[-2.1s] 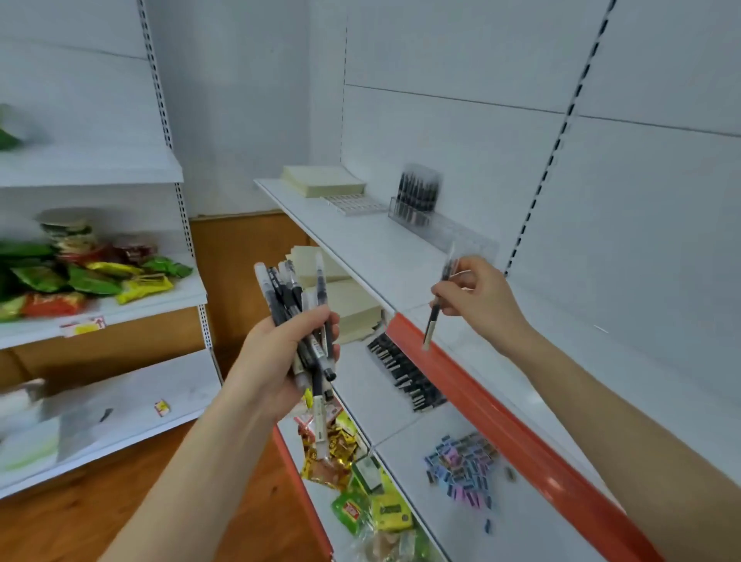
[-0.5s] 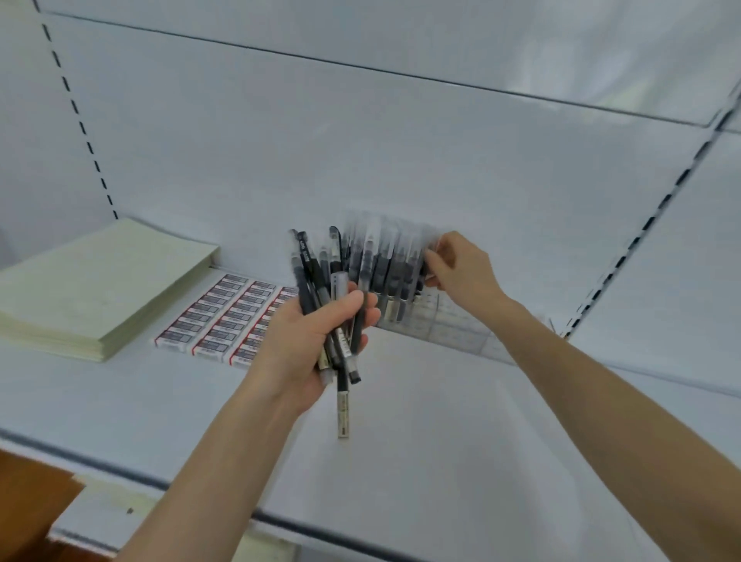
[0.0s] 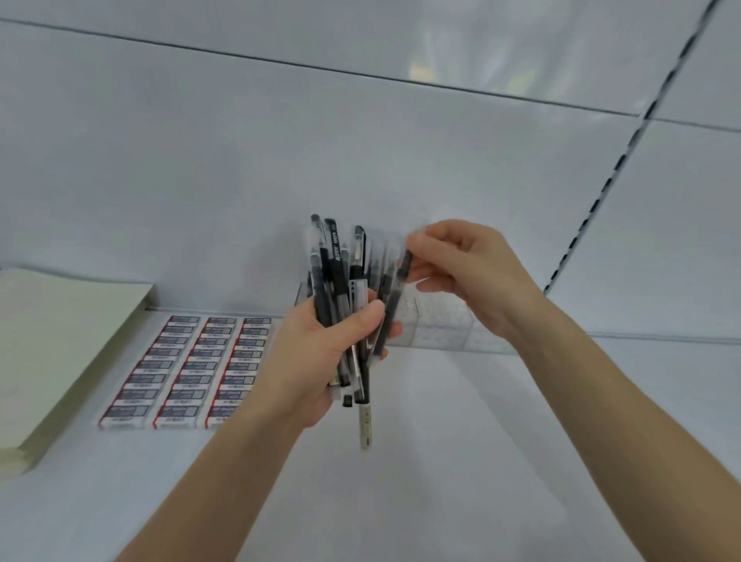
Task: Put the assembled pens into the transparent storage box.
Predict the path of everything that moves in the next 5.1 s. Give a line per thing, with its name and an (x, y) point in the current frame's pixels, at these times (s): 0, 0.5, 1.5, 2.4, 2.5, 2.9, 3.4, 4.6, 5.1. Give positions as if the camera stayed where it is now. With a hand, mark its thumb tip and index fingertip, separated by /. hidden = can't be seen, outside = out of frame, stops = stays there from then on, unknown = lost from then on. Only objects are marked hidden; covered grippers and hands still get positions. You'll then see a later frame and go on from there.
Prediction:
first bunch of pens: (344, 311) (301, 316) (347, 308) (332, 328) (335, 328) (399, 315) (413, 299) (425, 309) (338, 318)
clear-capped pen: (395, 295) (423, 250) hidden hidden hidden hidden hidden hidden hidden
clear-capped pen: (362, 369) (326, 360) (410, 313) (403, 282) (402, 284) hidden hidden hidden hidden
black-capped gel pen: hidden hidden hidden (383, 330) (386, 331) (464, 338) (548, 255) (554, 276) (554, 276)
clear-capped pen: hidden hidden hidden (338, 296) (341, 299) (411, 306) (432, 291) (467, 322) (426, 271)
black-capped gel pen: hidden hidden hidden hidden hidden hidden hidden (455, 307) (363, 310)
gray-tipped gel pen: hidden hidden (334, 282) (313, 304) (316, 304) (391, 284) (407, 283) (422, 293) hidden
clear-capped pen: hidden hidden hidden hidden hidden hidden hidden (412, 304) (324, 311)
left hand: (380, 305)/(382, 295) (341, 306)/(342, 293) (389, 303)/(391, 300) (362, 327)/(365, 317) (366, 330)/(369, 318) (432, 316)/(437, 303) (449, 304)/(449, 304) (464, 315)/(466, 309) (361, 318)/(374, 314)
right hand: (407, 235)/(411, 242) (428, 218)/(442, 220) (434, 241)/(433, 252) (411, 235)/(413, 249) (407, 242)/(409, 257) (449, 268)/(444, 280) (549, 225)/(557, 228) (486, 271)/(494, 281) (436, 230)/(448, 234)

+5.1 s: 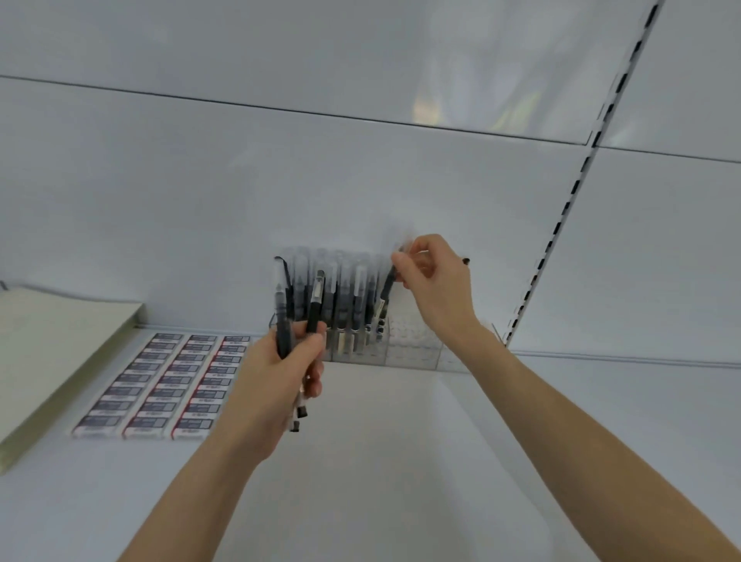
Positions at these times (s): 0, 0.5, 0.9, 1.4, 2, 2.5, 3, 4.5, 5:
first bunch of pens: (298, 334) (290, 340) (304, 340) (358, 325) (361, 331) (375, 336) hidden hidden hidden
black-capped gel pen: (313, 324) (319, 331) (338, 333) (505, 277) (479, 278) (462, 299) stops
gray-tipped gel pen: hidden hidden hidden (363, 316) (381, 322) (398, 335) (513, 279) hidden (471, 298)
clear-capped pen: (284, 327) (273, 336) (287, 334) (354, 327) (350, 331) (364, 329) (372, 332) (381, 290) (374, 311)
left hand: (320, 333)/(333, 330) (318, 340)/(320, 330) (334, 340)/(338, 332) (387, 331)/(393, 331) (382, 334)/(393, 340) (405, 334)/(408, 331) (398, 329)/(395, 347) (336, 436)/(338, 399) (338, 420)/(335, 393)
right hand: (396, 251)/(405, 255) (394, 252)/(401, 255) (393, 267)/(396, 283) (525, 253)/(520, 263) (489, 249)/(488, 264) (458, 282)/(455, 298) (526, 255)/(534, 262) (402, 243)/(403, 248) (377, 289)/(380, 290)

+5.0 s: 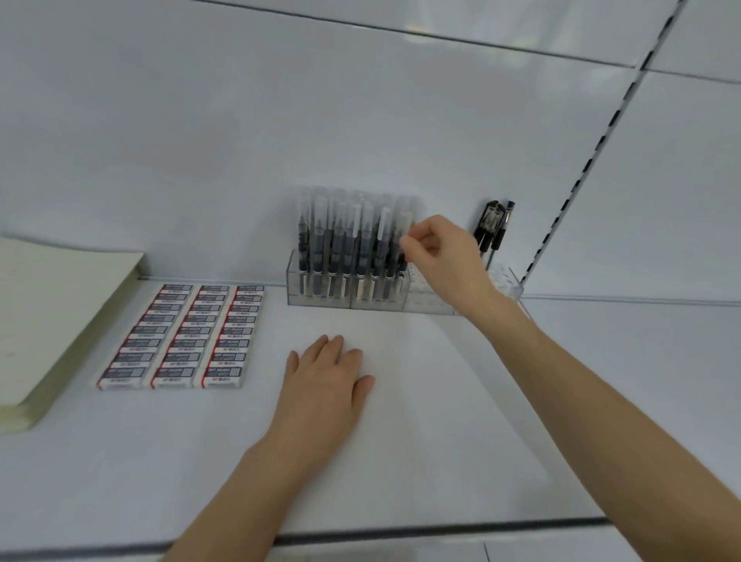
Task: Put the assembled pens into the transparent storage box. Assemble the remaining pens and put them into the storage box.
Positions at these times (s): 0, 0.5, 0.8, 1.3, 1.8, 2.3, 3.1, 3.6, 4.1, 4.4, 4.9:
left hand: (368, 365)/(359, 340) (389, 388)/(374, 364) outside/(677, 551) outside outside outside outside outside outside outside outside
right hand: (403, 234)/(405, 235) (587, 372)/(591, 342) outside outside outside outside outside outside outside outside outside

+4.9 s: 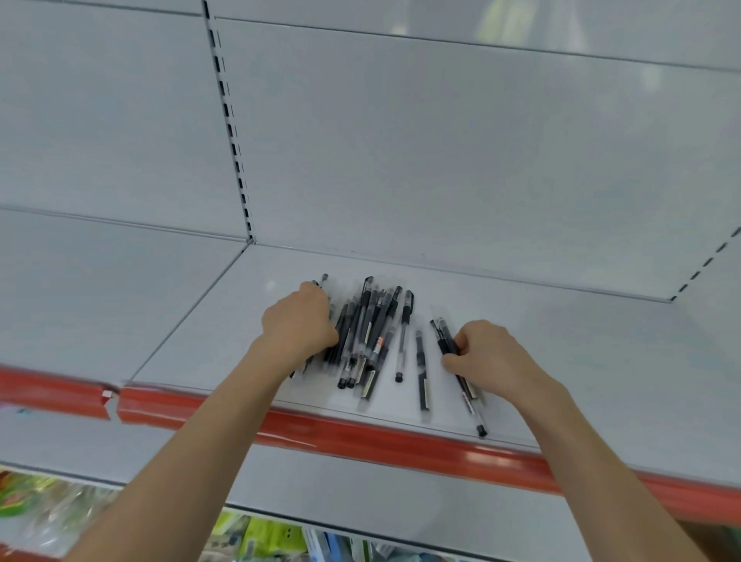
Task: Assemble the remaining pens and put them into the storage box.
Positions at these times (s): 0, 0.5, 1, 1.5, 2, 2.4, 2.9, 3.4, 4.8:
second bunch of pens: (321, 322) (305, 313) (157, 388) outside outside outside outside outside outside
clear-capped pen: (461, 365) (446, 304) (216, 337) outside outside outside outside outside hidden
left hand: (321, 325)/(310, 306) (339, 308)/(339, 301) (196, 372)/(197, 352) outside outside outside outside outside outside
right hand: (450, 359)/(469, 360) (432, 288)/(428, 293) (193, 325)/(184, 324) outside outside outside outside outside outside

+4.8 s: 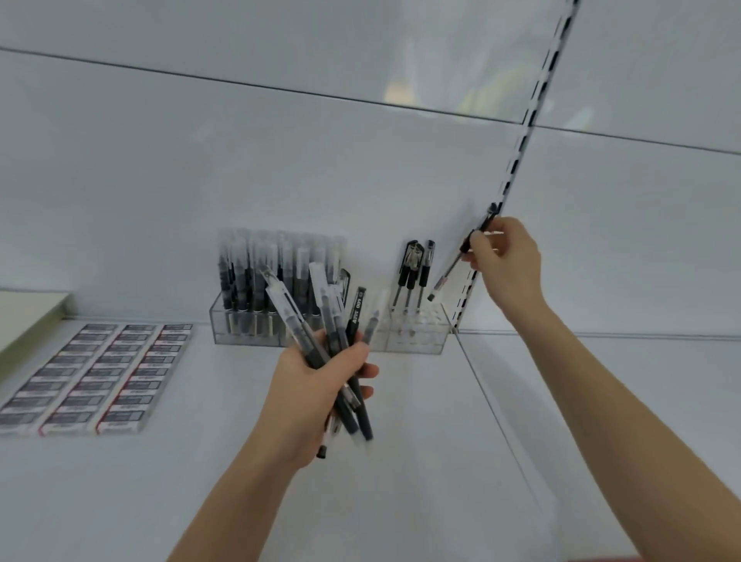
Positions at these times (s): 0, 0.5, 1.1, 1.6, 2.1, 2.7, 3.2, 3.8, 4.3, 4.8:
second bunch of pens: (330, 357) (326, 356) (326, 355) (267, 360) (248, 362) (300, 360) (283, 362) (299, 358) (303, 358) (260, 364)
black-capped gel pen: (464, 251) (451, 261) (439, 277) stops
clear-capped pen: (368, 334) (365, 333) (367, 332) (388, 253) (347, 282) hidden hidden hidden hidden hidden
black-capped gel pen: (351, 334) (342, 333) (342, 331) (291, 346) (285, 342) (345, 343) (389, 313) (410, 277) hidden hidden
clear-capped pen: hidden hidden hidden hidden hidden hidden hidden (330, 340) (344, 344) (368, 265)
clear-capped pen: hidden hidden hidden hidden hidden hidden hidden (313, 346) (325, 345) (286, 349)
black-capped gel pen: hidden hidden hidden hidden hidden hidden hidden hidden (316, 326) (275, 332)
left hand: (364, 343)/(368, 336) (359, 342)/(362, 335) (360, 344)/(358, 331) (298, 347)/(307, 338) (283, 351)/(285, 340) (339, 352)/(339, 339) (316, 345)/(322, 345) (333, 349)/(334, 347) (342, 345)/(347, 339) (296, 345)/(298, 342)
right hand: (477, 234)/(478, 228) (457, 240)/(456, 237) (401, 294)/(397, 304) (409, 218)/(407, 223) (343, 255)/(345, 262) (350, 322)/(347, 329) (413, 267)/(414, 273) (411, 252)/(414, 255) (362, 294)/(359, 302) (388, 222)/(390, 208)

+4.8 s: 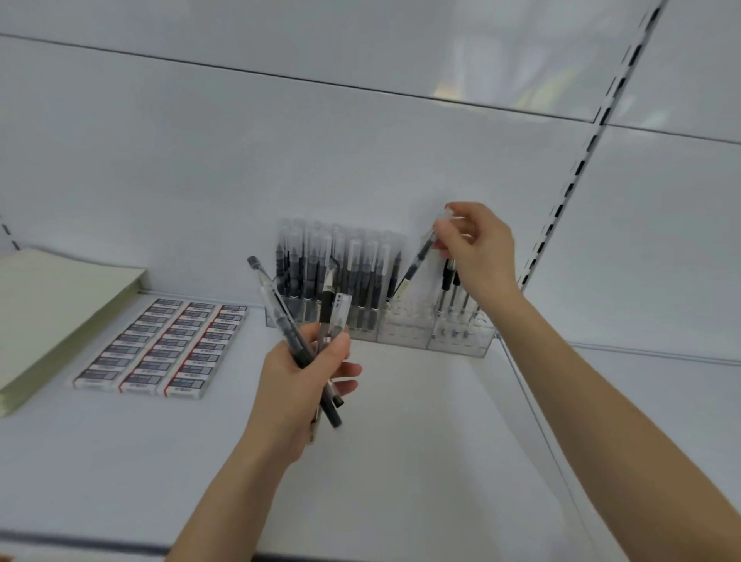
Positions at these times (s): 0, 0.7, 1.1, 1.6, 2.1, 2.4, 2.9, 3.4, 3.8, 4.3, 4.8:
second bunch of pens: (310, 348) (324, 351) (301, 344) (292, 350) (359, 349) (371, 342) (365, 356) (375, 365) hidden hidden hidden
clear-capped pen: (335, 336) (363, 346) (429, 262) (392, 277) hidden hidden hidden hidden hidden hidden hidden
black-capped gel pen: (325, 319) (348, 319) (331, 318) (334, 328) (407, 341) (513, 269) (477, 263) (468, 286) hidden hidden hidden
gray-tipped gel pen: (284, 319) (297, 323) (279, 321) (277, 323) (358, 323) (374, 317) (387, 329) (409, 342) (477, 303) (488, 282) (499, 285)
clear-capped pen: hidden hidden (294, 351) (287, 357) (358, 359) (370, 354) (358, 364) (365, 370) (381, 368) (354, 373) (404, 348)
left hand: (345, 333)/(346, 330) (362, 335)/(359, 326) (334, 331)/(341, 331) (336, 341)/(338, 337) (403, 349)/(410, 347) (408, 344)/(414, 342) (387, 340)/(400, 345) (399, 350)/(406, 348) (412, 342)/(421, 345) (365, 336)/(387, 343) (411, 352)/(411, 348)
right hand: (441, 219)/(443, 206) (380, 295)/(376, 307) (458, 213)/(467, 220) (397, 237)/(407, 241) (416, 302)/(414, 306) (539, 238)/(544, 241) (484, 234)/(488, 235) (473, 265)/(477, 266) (492, 265)/(493, 275) (484, 256)/(488, 261) (439, 315)/(435, 324)

